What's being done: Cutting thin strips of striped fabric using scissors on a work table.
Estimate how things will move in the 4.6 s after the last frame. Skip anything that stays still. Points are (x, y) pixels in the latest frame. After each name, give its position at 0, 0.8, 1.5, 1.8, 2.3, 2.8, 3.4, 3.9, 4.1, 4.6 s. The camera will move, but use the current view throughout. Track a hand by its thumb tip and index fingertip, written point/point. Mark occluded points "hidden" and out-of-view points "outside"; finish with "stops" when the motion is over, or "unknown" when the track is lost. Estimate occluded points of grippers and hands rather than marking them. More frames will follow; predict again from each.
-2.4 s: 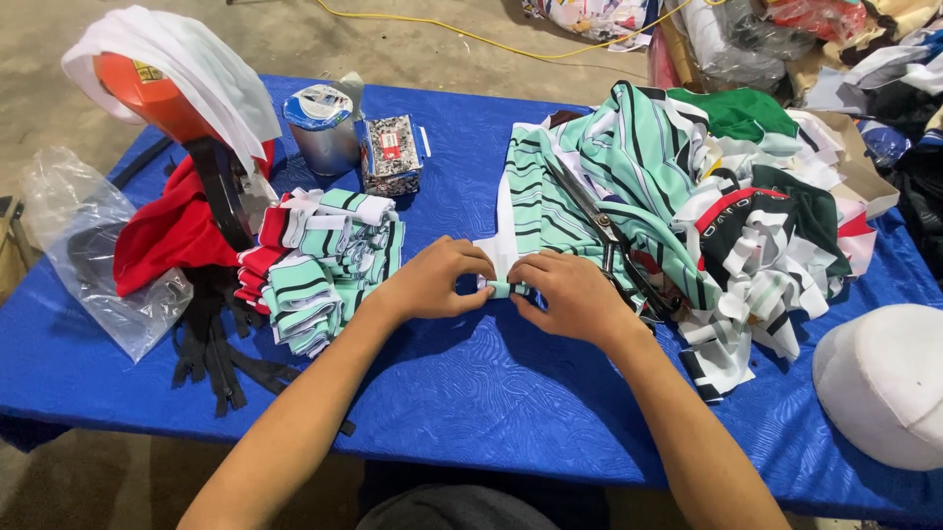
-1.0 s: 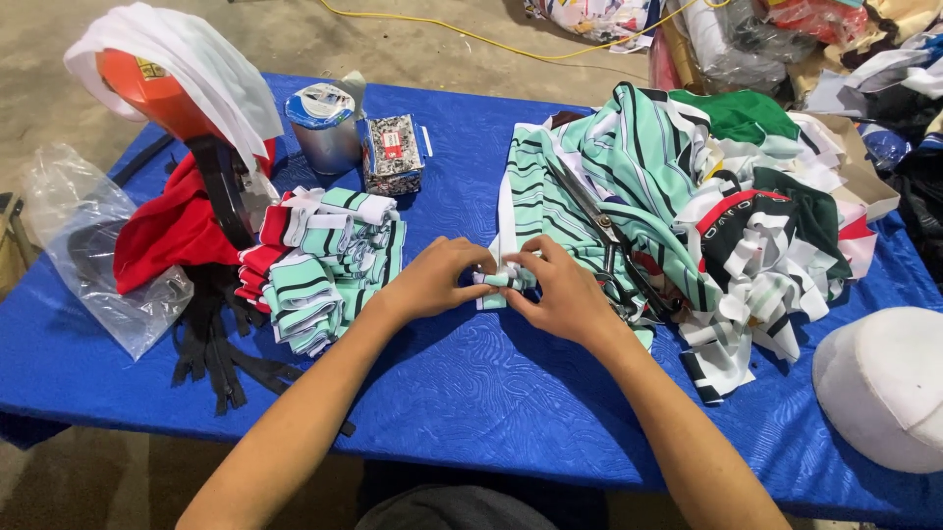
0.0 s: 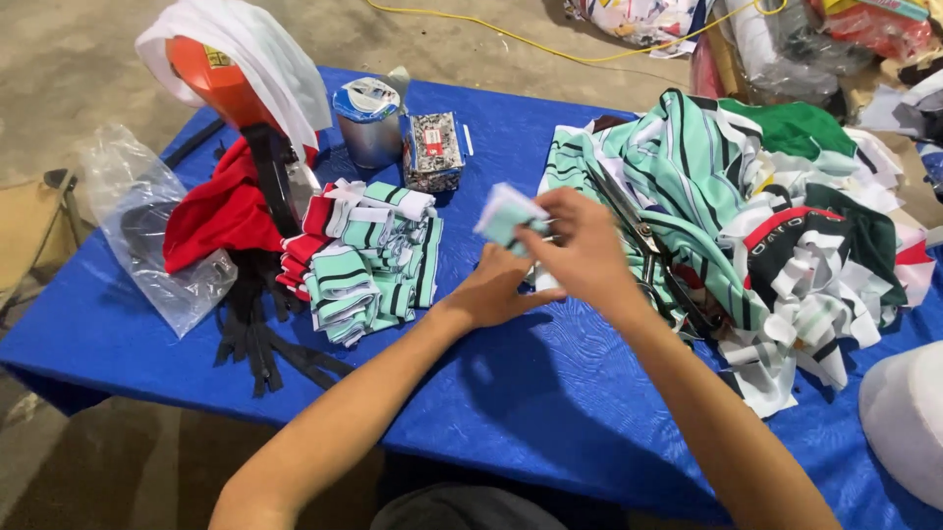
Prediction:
small folded mint striped fabric strip: (508, 216) (341, 274) (330, 278) (331, 280) (334, 281) hidden hidden hidden hidden hidden
large mint striped fabric: (611, 199) (611, 199) (611, 199) (611, 199) (606, 218) (594, 206) (599, 199) (617, 194) (608, 191) (607, 192)
left hand: (562, 297)/(538, 272) (559, 292)/(558, 265) (561, 296)/(561, 270) (562, 298)/(563, 272) (565, 292)/(562, 265) (549, 271)/(533, 243) (628, 267)/(576, 222) (612, 246)/(580, 189) (602, 247)/(585, 199) (618, 248)/(591, 213)
right hand: (516, 235)/(527, 213) (343, 293)/(355, 252) (362, 307)/(341, 267) (364, 302)/(341, 271) (340, 325)/(319, 292) (584, 266)/(597, 255) (658, 297)/(672, 296) (666, 284)/(673, 281) (647, 296)/(675, 296) (635, 259)/(645, 287)

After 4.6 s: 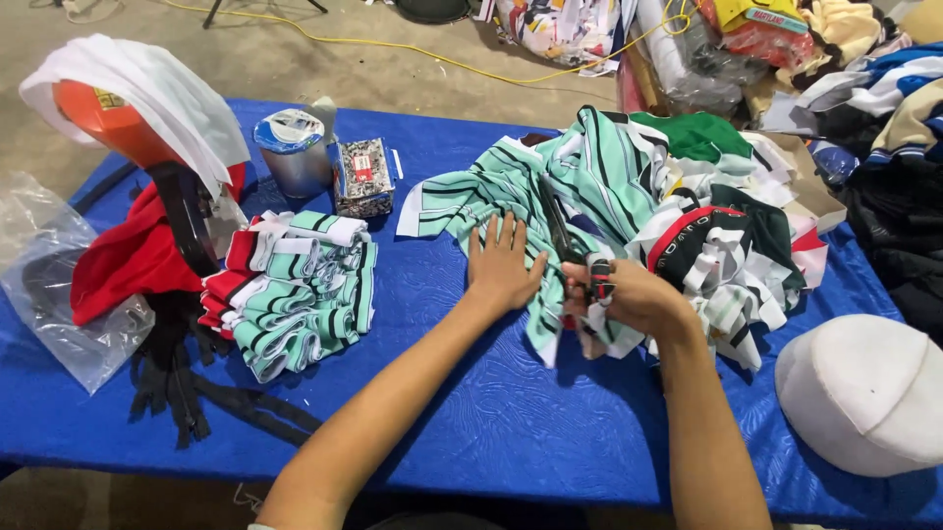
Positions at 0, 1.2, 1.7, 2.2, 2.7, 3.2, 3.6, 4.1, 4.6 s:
large mint striped fabric: (530, 203) (514, 213) (508, 201) (517, 228) (529, 190) (528, 202) (537, 192) stops
large black tailor scissors: (564, 247) (610, 193) (541, 207) (598, 200) (553, 199) (584, 193) (592, 193) (580, 197) (582, 200)
left hand: (546, 255)/(520, 224) (477, 222)/(462, 194) (505, 298)/(495, 232) (492, 314)/(477, 246) (516, 264)/(515, 217) (517, 273)/(514, 218) (526, 240)/(516, 194) (524, 241)/(513, 195) (511, 234)/(506, 219)
right hand: (555, 265)/(569, 291) (660, 218)/(597, 242) (594, 232)/(521, 249) (637, 218)/(584, 253) (594, 225)/(534, 239) (630, 215)/(564, 236) (628, 216)/(569, 239) (617, 218)/(560, 247) (615, 222)/(564, 247)

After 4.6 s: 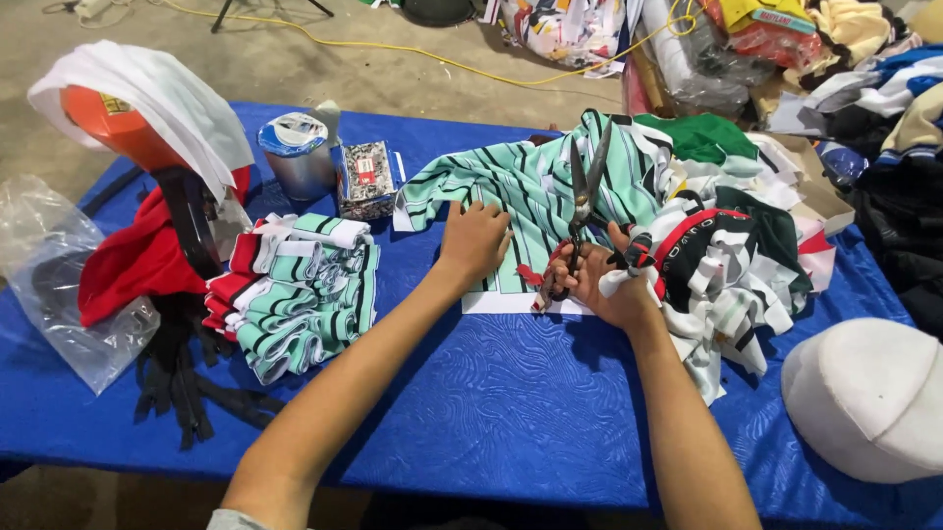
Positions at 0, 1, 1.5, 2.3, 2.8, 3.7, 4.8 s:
large mint striped fabric: (536, 199) (524, 198) (534, 192) (566, 186) (566, 188) (535, 199) (544, 201)
large black tailor scissors: (582, 202) (565, 215) (591, 206) (541, 247) (546, 239) (535, 283) (533, 280)
left hand: (513, 236)/(507, 221) (482, 246)/(471, 247) (485, 226)/(491, 212) (509, 140)/(491, 127) (505, 178)/(484, 145) (494, 261)/(478, 233) (486, 261)/(483, 239)
right hand: (617, 223)/(566, 248) (610, 223)/(568, 257) (638, 221)/(581, 246) (625, 260)/(550, 311) (612, 258)/(550, 303) (575, 287)/(560, 339) (564, 291)/(554, 349)

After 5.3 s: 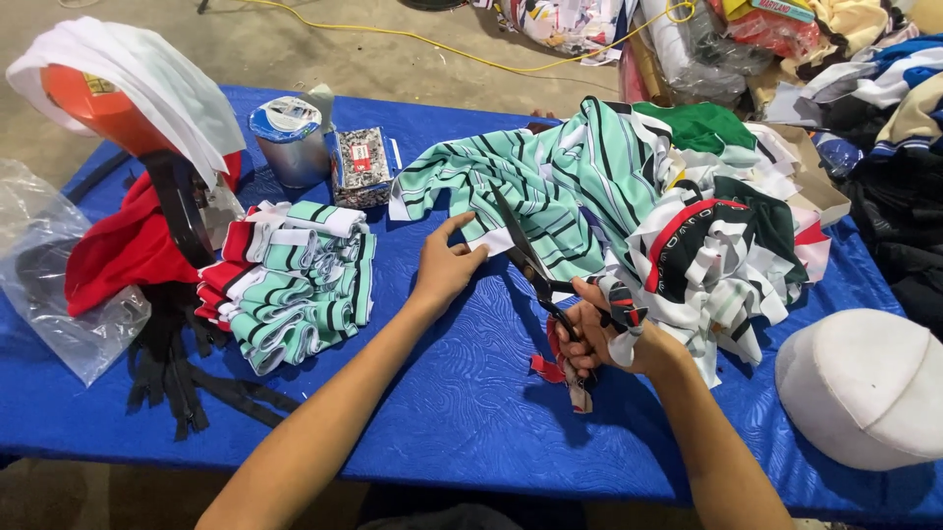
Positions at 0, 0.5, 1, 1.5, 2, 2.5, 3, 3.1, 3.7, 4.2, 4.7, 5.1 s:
large black tailor scissors: (536, 275) (537, 278) (536, 279) (537, 274) (537, 281) (538, 285) (534, 285) (535, 285) (535, 285) (551, 302) (550, 301) (540, 290)
left hand: (489, 249)/(475, 212) (492, 239)/(469, 200) (492, 248)/(460, 207) (494, 251)/(461, 209) (489, 247)/(461, 214) (485, 253)/(462, 218) (485, 255)/(458, 221) (484, 255)/(458, 221) (488, 259)/(464, 222) (580, 228)/(564, 232) (651, 218)/(623, 235) (484, 291)/(475, 257)
right hand: (568, 297)/(545, 337) (578, 282)/(558, 347) (567, 308)/(567, 356) (572, 305)/(579, 351) (556, 320)/(573, 358) (568, 315)/(583, 355) (566, 320)/(581, 358) (567, 326)/(577, 361) (570, 328)/(574, 364) (571, 318)/(584, 358) (573, 315)/(588, 358) (588, 312)/(583, 363)

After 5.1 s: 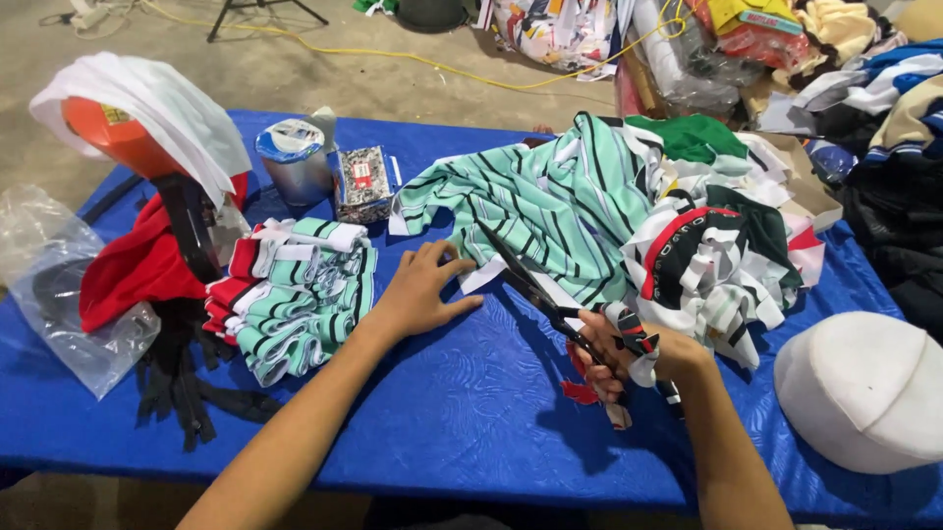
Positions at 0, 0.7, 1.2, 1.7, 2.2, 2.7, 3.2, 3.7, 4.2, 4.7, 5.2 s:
large black tailor scissors: (538, 296) (532, 294) (520, 286) (521, 283) (507, 291) (508, 293) (505, 298) (510, 291) stops
left hand: (482, 297)/(473, 265) (464, 249)/(462, 253) (469, 262)/(437, 227) (467, 239)/(464, 223) (474, 250)/(435, 207) (476, 263)/(436, 207) (458, 239)/(433, 205) (482, 250)/(443, 203) (478, 250)/(437, 208) stops
right hand: (585, 317)/(582, 367) (573, 310)/(567, 380) (579, 305)/(536, 358) (567, 301)/(551, 364) (558, 302)/(530, 367) (563, 307)/(530, 369) (562, 314)/(528, 376) (567, 310)/(525, 370) (562, 314)/(527, 370) stops

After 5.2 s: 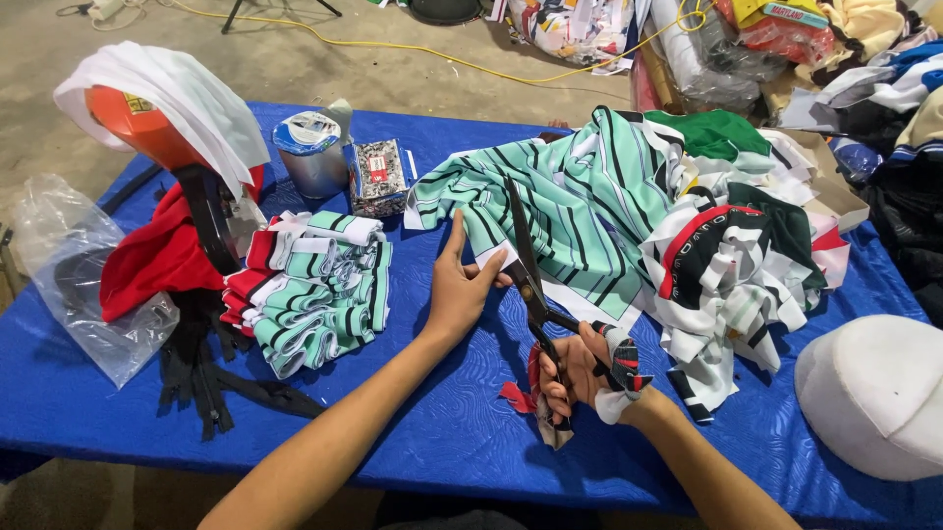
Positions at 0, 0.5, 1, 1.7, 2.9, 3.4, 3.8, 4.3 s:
left hand: (504, 252)/(454, 206) (502, 249)/(453, 204) (501, 247)/(453, 201) (489, 239)/(437, 199) (496, 242)/(484, 231) (494, 240)/(483, 226) stops
right hand: (579, 318)/(546, 371) (574, 320)/(552, 368) (560, 334)/(555, 364) (553, 335)/(553, 365) (567, 326)/(545, 375) (567, 328)/(549, 375) (561, 334)/(551, 371) (562, 335)/(555, 369)

